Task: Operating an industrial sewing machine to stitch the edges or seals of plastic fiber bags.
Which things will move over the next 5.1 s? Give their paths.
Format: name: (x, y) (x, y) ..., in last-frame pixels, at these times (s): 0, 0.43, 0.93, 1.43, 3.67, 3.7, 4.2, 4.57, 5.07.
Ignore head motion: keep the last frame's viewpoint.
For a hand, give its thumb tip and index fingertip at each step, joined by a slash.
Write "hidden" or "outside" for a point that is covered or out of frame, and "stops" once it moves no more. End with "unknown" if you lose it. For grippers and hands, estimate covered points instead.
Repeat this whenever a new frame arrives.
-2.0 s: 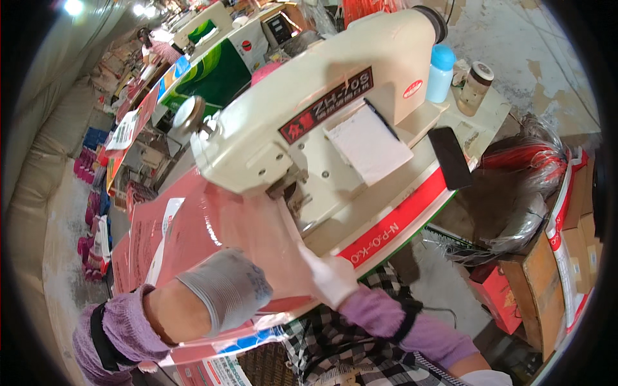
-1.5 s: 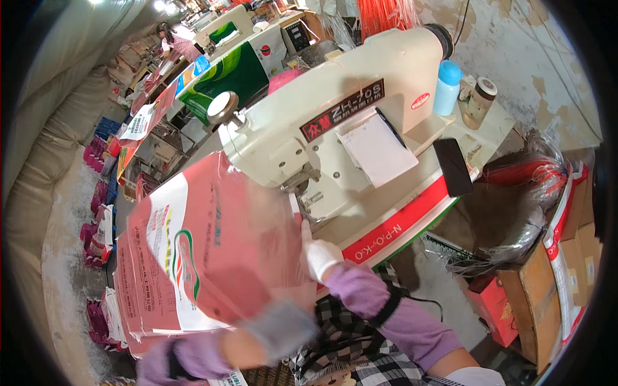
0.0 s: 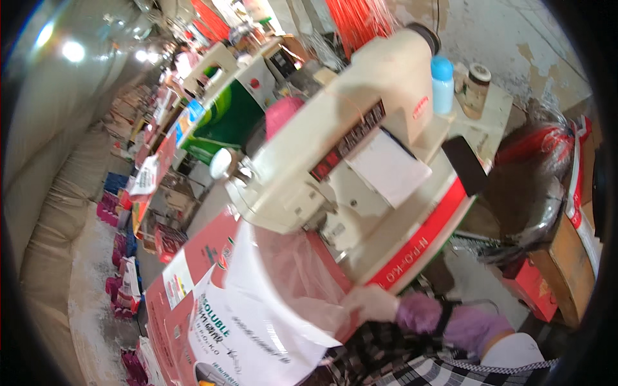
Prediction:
pink and white plastic woven bag: (253, 314) (230, 288) (235, 347) (243, 351) hidden hidden hidden outside outside
pink and white plastic woven bag: (188, 265) (188, 265) (188, 265) (188, 265) (188, 265) (188, 265) (188, 265) (220, 304) (209, 316)
left hand: outside (201, 365)/(193, 355) outside outside (291, 332)/(286, 321) (289, 331)/(285, 320) (267, 337)/(272, 325) (291, 332)/(275, 322) (262, 331)/(269, 338)
right hand: (353, 318)/(344, 313) (289, 327)/(290, 325) (299, 364)/(293, 362) (316, 301)/(310, 282) (267, 305)/(274, 302) (270, 310)/(277, 307) (275, 312)/(276, 286) (273, 334)/(272, 331) (280, 343)/(271, 341)

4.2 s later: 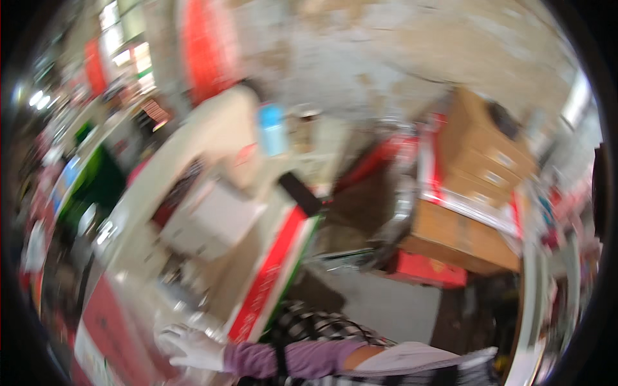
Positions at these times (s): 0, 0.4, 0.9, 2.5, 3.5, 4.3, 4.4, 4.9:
pink and white plastic woven bag: (116, 338) (129, 364) (124, 378) outside (170, 338) (143, 350) (154, 348) (161, 350)
left hand: (177, 385)/(177, 374) (201, 380)/(183, 374) (172, 384)/outside unknown
right hand: (172, 360)/(164, 334) (183, 383)/(181, 381) outside outside (306, 345)/(290, 336) (229, 335)/(221, 334) (235, 346)/(225, 330) (272, 360)/(253, 331)

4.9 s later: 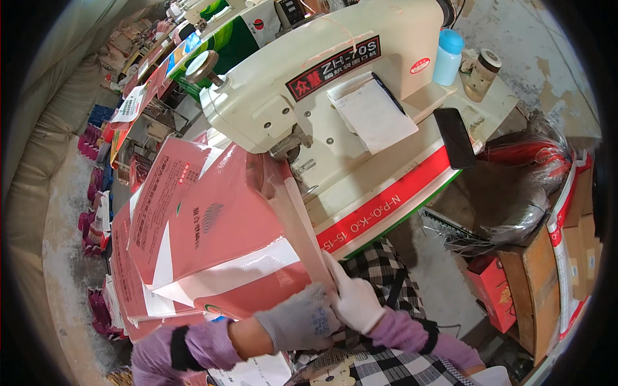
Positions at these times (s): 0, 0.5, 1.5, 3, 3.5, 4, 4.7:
pink and white plastic woven bag: (222, 232) (218, 217) (209, 232) (206, 231) (177, 261) (202, 240) (182, 252)
left hand: (334, 336)/(336, 311) (343, 306)/(336, 308) (337, 319)/(329, 308) (156, 271)/(129, 245) (274, 195)/(268, 175) (226, 325)/(192, 311) (171, 328)/(171, 322)
right hand: (329, 290)/(331, 252) (301, 200)/(293, 172) (323, 261)/(324, 231) (304, 294)/(300, 283) (301, 303)/(319, 304) (321, 265)/(331, 260) (257, 315)/(253, 299)

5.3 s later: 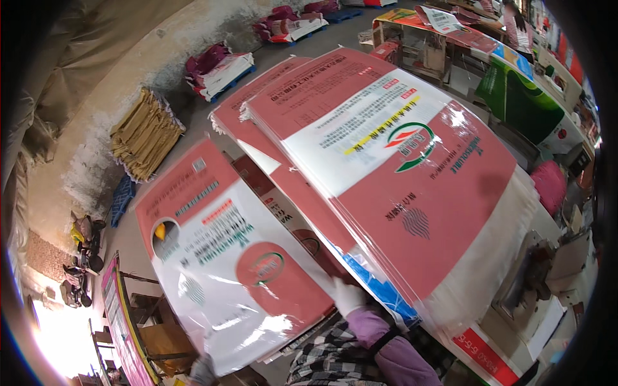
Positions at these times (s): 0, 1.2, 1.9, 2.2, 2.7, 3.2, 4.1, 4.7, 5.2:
pink and white plastic woven bag: (232, 265) (278, 266) stops
pink and white plastic woven bag: (396, 164) (396, 164) (396, 164) (394, 158) (392, 156) (403, 147) (397, 162) (381, 196) (352, 203)
left hand: (199, 357)/(200, 355) (305, 218)/(312, 212) (448, 299)/(466, 272) (455, 266)/(451, 267) (442, 285)/(458, 282) (458, 242)/(464, 238) (418, 274)/(407, 270) (308, 298)/(304, 295) (276, 285)/(285, 271)
right hand: (336, 286)/(336, 278) (397, 339)/(393, 329) (427, 335)/(428, 325) (492, 302)/(488, 296) (462, 279)/(458, 272) (481, 279)/(482, 278) (421, 298)/(405, 292) (508, 271)/(529, 276) (485, 252)/(493, 240)

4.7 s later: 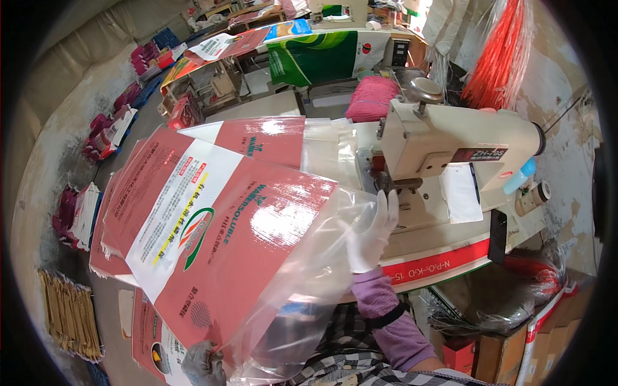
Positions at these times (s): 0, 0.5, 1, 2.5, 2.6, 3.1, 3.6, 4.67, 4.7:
pink and white plastic woven bag: (227, 241) (220, 260) (271, 224) (270, 204) (272, 207) (278, 218) (271, 212) (276, 215) (274, 217)
left hand: (217, 353)/(214, 353) (208, 359)/(202, 346) (300, 156)/(308, 148) (362, 306)/(360, 307) (371, 306)/(371, 306) (348, 356)/(347, 339) (344, 363)/(328, 359) (379, 341)/(368, 323) (378, 341)/(366, 322)
right hand: (349, 213)/(374, 197) (315, 219)/(313, 204) (383, 299)/(381, 288) (364, 265)/(349, 255) (379, 258)/(360, 251) (370, 310)/(383, 279) (368, 235)/(365, 235) (384, 298)/(378, 286) (384, 291)/(380, 278)

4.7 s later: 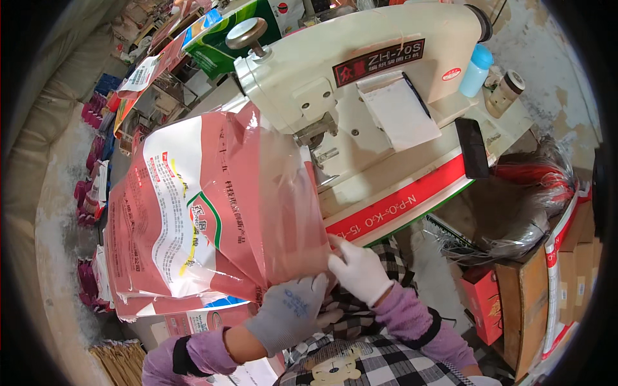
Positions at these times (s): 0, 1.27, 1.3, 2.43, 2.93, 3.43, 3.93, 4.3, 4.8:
pink and white plastic woven bag: (217, 212) (216, 211) (217, 210) (226, 215) (222, 206) (193, 189) (202, 221) (213, 241) (232, 245)
left hand: (339, 311)/(320, 293) (331, 268)/(333, 265) (328, 268)/(329, 262) (337, 306)/(335, 296) (293, 306)/(297, 293) (86, 177)/(89, 165) (159, 272)/(150, 255) (273, 174)/(276, 166) (332, 305)/(335, 285)
right hand: (332, 254)/(330, 239) (339, 241)/(332, 235) (339, 241)/(332, 233) (326, 231)/(336, 205) (308, 188)/(310, 159) (309, 215)/(313, 199) (303, 293)/(297, 281) (308, 297)/(332, 297) (346, 280)/(354, 281)

